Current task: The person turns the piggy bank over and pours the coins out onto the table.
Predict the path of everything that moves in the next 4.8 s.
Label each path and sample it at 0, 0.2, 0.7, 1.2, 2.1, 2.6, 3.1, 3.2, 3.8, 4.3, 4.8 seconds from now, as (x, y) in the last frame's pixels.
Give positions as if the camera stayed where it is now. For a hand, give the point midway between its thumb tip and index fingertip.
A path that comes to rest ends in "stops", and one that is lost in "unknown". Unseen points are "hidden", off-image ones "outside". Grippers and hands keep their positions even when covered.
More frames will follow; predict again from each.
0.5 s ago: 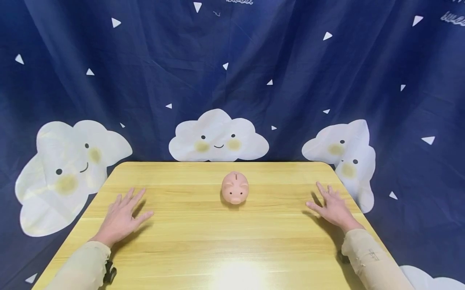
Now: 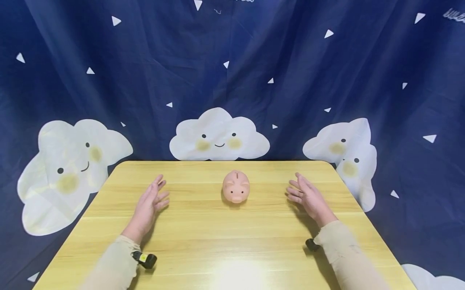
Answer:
left hand: (156, 179) (172, 179) (204, 179) (220, 181) (222, 179) (226, 182) (225, 189) (224, 188) (221, 180) (218, 176) (219, 175)
right hand: (298, 175) (284, 174) (260, 176) (248, 179) (247, 178) (241, 185) (238, 183) (237, 182) (233, 179) stops

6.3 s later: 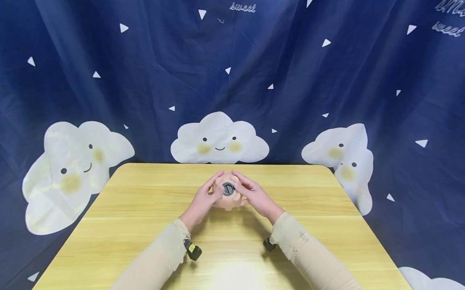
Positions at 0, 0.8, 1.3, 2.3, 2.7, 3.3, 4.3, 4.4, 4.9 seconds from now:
left hand: (223, 180) (222, 184) (221, 182) (222, 185) (222, 186) (226, 190) stops
right hand: (232, 178) (230, 185) (230, 184) (229, 185) (229, 185) (227, 191) (227, 196) (228, 196) (228, 192)

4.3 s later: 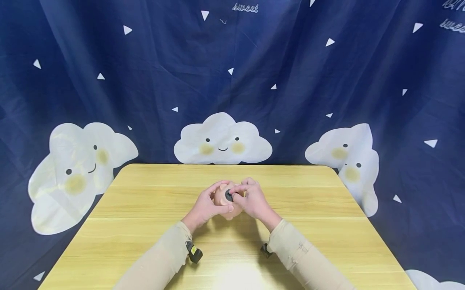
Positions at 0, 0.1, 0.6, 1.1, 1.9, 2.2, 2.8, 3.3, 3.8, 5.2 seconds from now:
round black plug: (230, 195) (229, 195) (230, 193) (231, 195) (243, 189) (279, 181) (292, 192) (292, 193) hidden (293, 193)
right hand: (230, 197) (231, 197) (231, 193) (232, 198) (245, 191) (279, 183) (295, 195) (295, 194) (270, 187) (238, 196)

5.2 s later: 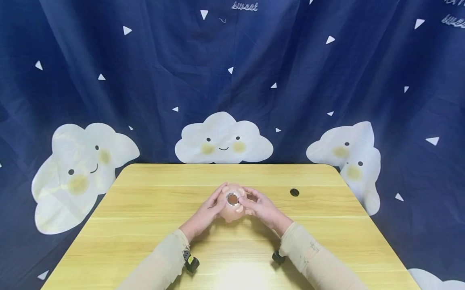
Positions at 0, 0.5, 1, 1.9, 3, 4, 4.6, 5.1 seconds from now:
pink piggy bank: (232, 203) (232, 200) (233, 198) (231, 195) stops

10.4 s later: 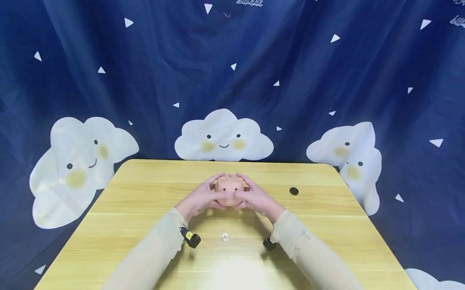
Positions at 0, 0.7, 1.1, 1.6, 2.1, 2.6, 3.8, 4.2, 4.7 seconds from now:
pink piggy bank: (230, 190) (230, 192) (231, 193) (230, 193) (232, 178) (231, 193) (231, 193) (231, 193) (231, 189)

